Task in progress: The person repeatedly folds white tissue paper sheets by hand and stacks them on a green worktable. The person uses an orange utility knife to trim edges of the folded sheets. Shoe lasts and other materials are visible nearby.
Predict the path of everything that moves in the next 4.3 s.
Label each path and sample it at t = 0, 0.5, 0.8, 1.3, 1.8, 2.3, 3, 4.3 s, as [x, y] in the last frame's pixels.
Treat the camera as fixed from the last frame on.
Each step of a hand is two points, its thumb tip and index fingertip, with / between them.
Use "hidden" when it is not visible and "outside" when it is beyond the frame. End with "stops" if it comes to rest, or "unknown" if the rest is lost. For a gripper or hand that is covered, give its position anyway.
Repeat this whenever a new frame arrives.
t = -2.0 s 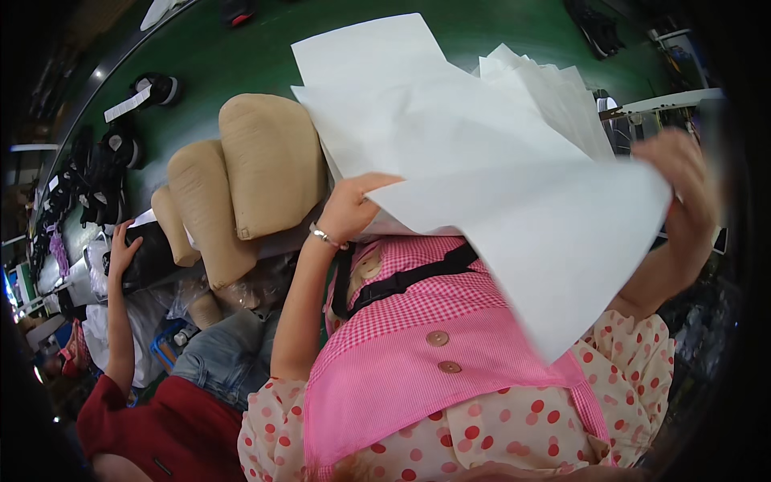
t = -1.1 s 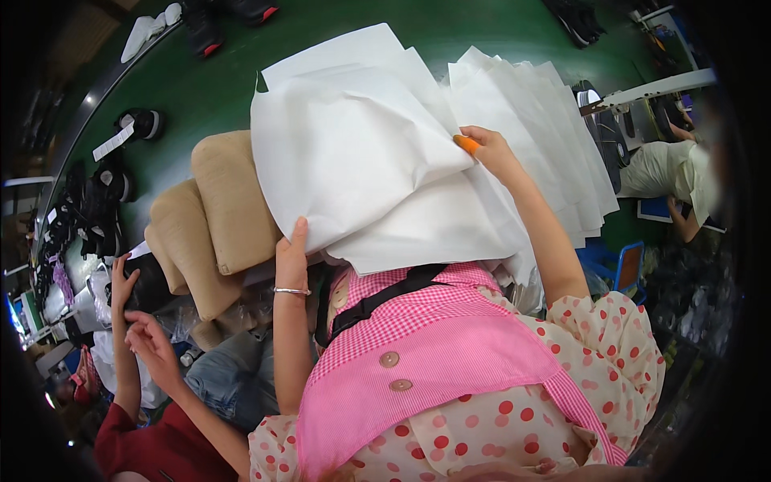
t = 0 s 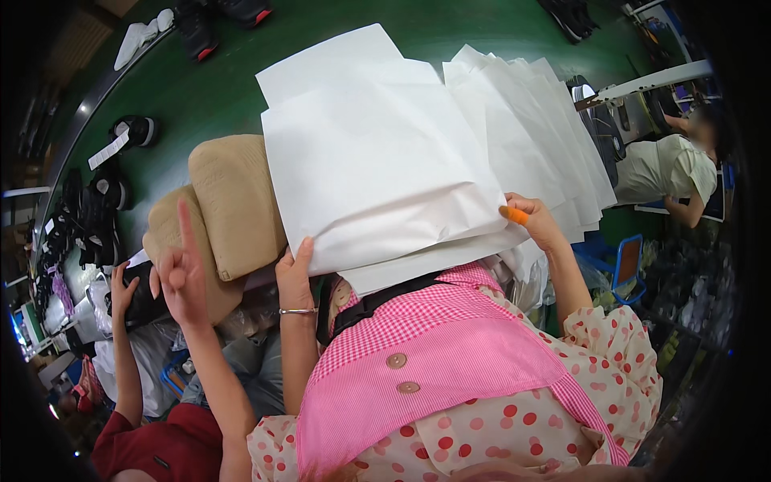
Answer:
white tissue paper sheet: [379, 175] [415, 196] [436, 188] [391, 57] [439, 119] [418, 165] [404, 167] [478, 154]
left hand: [308, 239]/[311, 235] [315, 242]/[317, 233] [308, 202]/[310, 200] [145, 38]/[161, 25] [303, 219]/[306, 213] [323, 234]/[326, 239] [325, 222]/[325, 238] [342, 227]/[343, 214]
right hand: [502, 210]/[498, 212] [518, 229]/[511, 222] [526, 182]/[521, 187] [644, 58]/[617, 33] [530, 174]/[518, 173] [507, 195]/[504, 200] [497, 168]/[490, 166] [549, 155]/[544, 153]

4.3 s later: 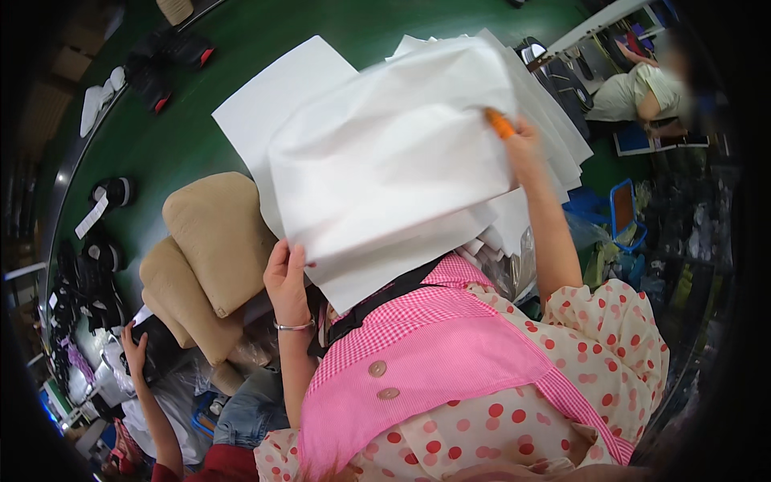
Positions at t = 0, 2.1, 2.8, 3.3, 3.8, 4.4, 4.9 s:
white tissue paper sheet: [392, 151] [481, 126] [462, 134] stops
bundle of long white tissue sheets: [283, 96] [293, 151] [292, 147] [324, 177] [262, 189] stops
left hand: [303, 248]/[303, 235] [263, 273]/[263, 264] [325, 283]/[325, 270] [326, 307]/[327, 287] [293, 303]/[309, 299] [301, 305]/[319, 301] [307, 303]/[316, 299]
right hand: [491, 121]/[486, 121] [449, 184]/[450, 160] [407, 131]/[397, 105] [423, 115]/[409, 102] [401, 240]/[394, 238] [326, 291]/[328, 288] [322, 291]/[322, 290]

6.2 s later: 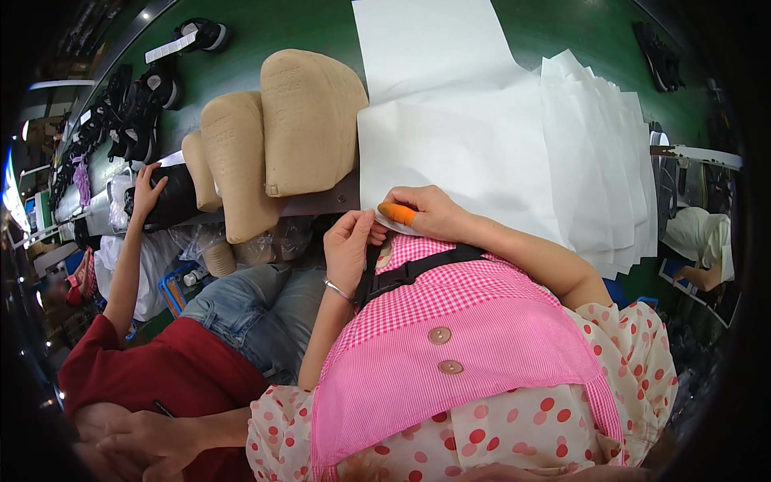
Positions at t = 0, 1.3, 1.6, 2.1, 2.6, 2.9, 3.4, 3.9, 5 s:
white tissue paper sheet: [448, 142] [448, 137] [447, 135] [447, 136] [447, 138] [444, 138] [444, 134] [454, 132] [451, 124]
left hand: [368, 212]/[377, 221] [352, 228]/[342, 216] [381, 212]/[391, 215] [373, 223]/[382, 228] [371, 219]/[376, 232] [367, 217]/[376, 221] [366, 207]/[359, 191] [385, 194]/[380, 182] [379, 181]/[375, 181]
right hand: [388, 212]/[389, 211] [401, 189]/[400, 194] [402, 192]/[393, 195] [401, 198]/[387, 199] [389, 224]/[387, 219] [394, 210]/[390, 208] [408, 180]/[407, 188] [417, 181]/[412, 187] [423, 191]/[419, 194]

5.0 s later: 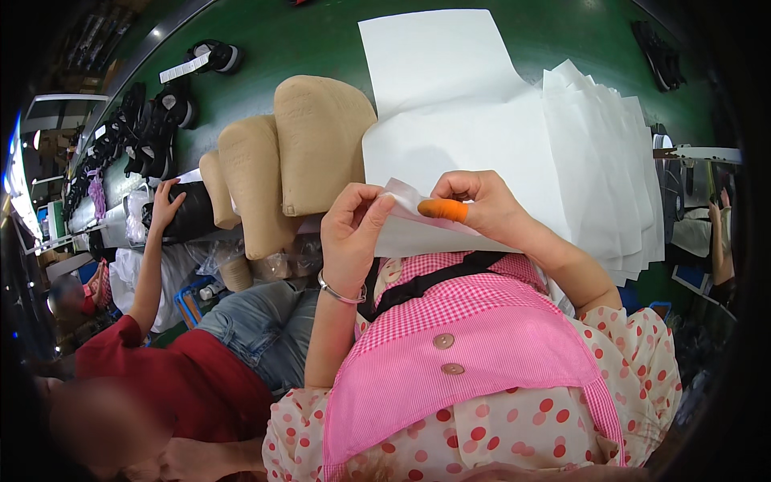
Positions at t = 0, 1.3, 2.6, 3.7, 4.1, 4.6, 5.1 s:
white tissue paper sheet: [455, 142] [451, 150] [454, 156] [509, 176] [477, 197] [468, 186] [455, 178]
left hand: [389, 199]/[385, 199] [393, 219]/[384, 206] [384, 228]/[391, 224] [437, 197]/[453, 176] [388, 219]/[397, 217] [378, 215]/[390, 212] [359, 186]/[366, 193]
right hand: [430, 207]/[427, 210] [410, 213]/[396, 206] [408, 234]/[403, 222] [646, 293]/[628, 267] [614, 183]/[611, 158] [555, 223]/[557, 177] [572, 223]/[568, 192]

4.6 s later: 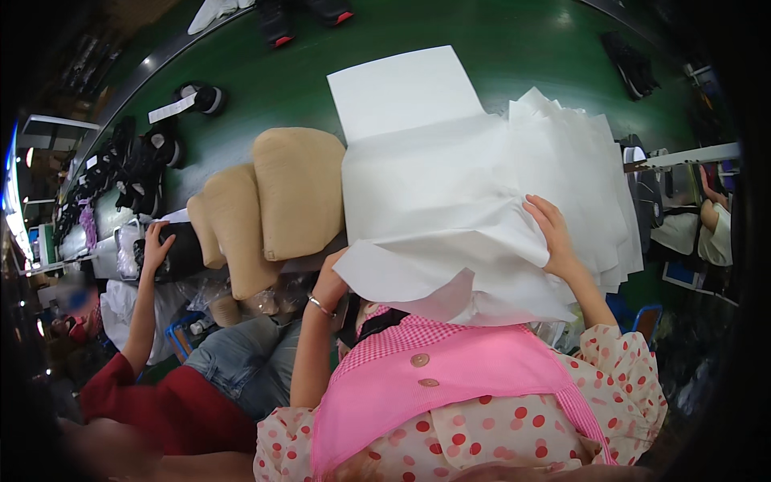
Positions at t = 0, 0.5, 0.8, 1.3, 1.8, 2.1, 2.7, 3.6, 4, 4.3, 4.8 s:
white tissue paper sheet: [440, 223] [428, 215] [435, 187] [400, 156] [398, 149] [407, 161] [434, 176] [445, 200] [443, 213] [457, 218] [491, 239]
left hand: [356, 255]/[368, 251] [337, 228]/[346, 234] [331, 222]/[341, 225] [322, 222]/[337, 222] [324, 224]/[342, 230] [329, 224]/[341, 236] [320, 211]/[336, 224] [337, 257]/[333, 282] [335, 270]/[338, 275] [319, 280]/[317, 279] [324, 333]/[320, 296]
right hand: [529, 249]/[526, 206] [547, 246]/[541, 218] [549, 258]/[550, 228] [548, 205]/[540, 188] [518, 164]/[511, 154] [530, 198]/[523, 195] [546, 208]/[538, 203] [544, 245]/[537, 248] [558, 247]/[550, 250] [602, 242]/[598, 244] [649, 278]/[633, 259]

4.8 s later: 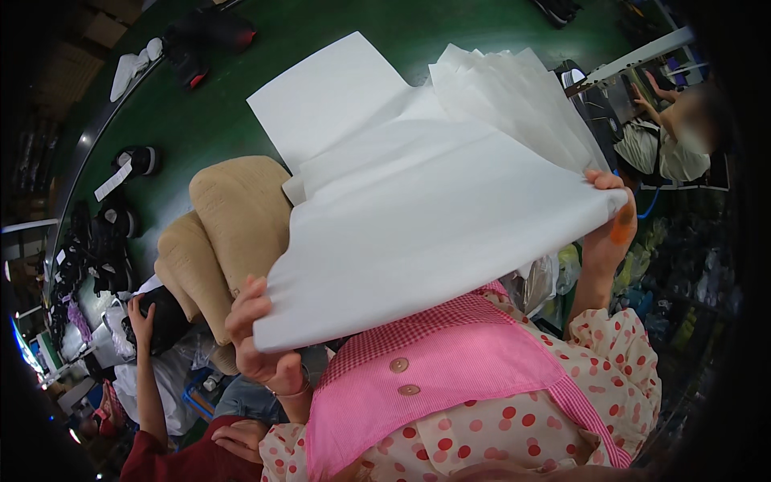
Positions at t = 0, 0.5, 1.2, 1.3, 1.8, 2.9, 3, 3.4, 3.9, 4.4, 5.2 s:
white tissue paper sheet: [428, 223] [425, 220] [530, 72] [601, 90] [546, 149] [480, 156] [479, 156] [484, 159] [494, 138] [486, 141] [499, 144]
bundle of long white tissue sheets: [335, 102] [335, 102] [335, 102] [335, 102] [335, 102] [345, 90] [346, 89] [369, 98] [371, 98] [371, 98] [355, 81]
left hand: [292, 367]/[281, 329] [283, 335]/[285, 308] outside outside [433, 138]/[419, 112] [298, 200]/[298, 204] [302, 201]/[302, 202] [310, 212]/[309, 201] [313, 226]/[310, 219] [319, 224]/[317, 226] [317, 228]/[313, 209]
right hand: [624, 206]/[601, 190] [578, 210]/[569, 204] [703, 116]/[696, 99] unknown

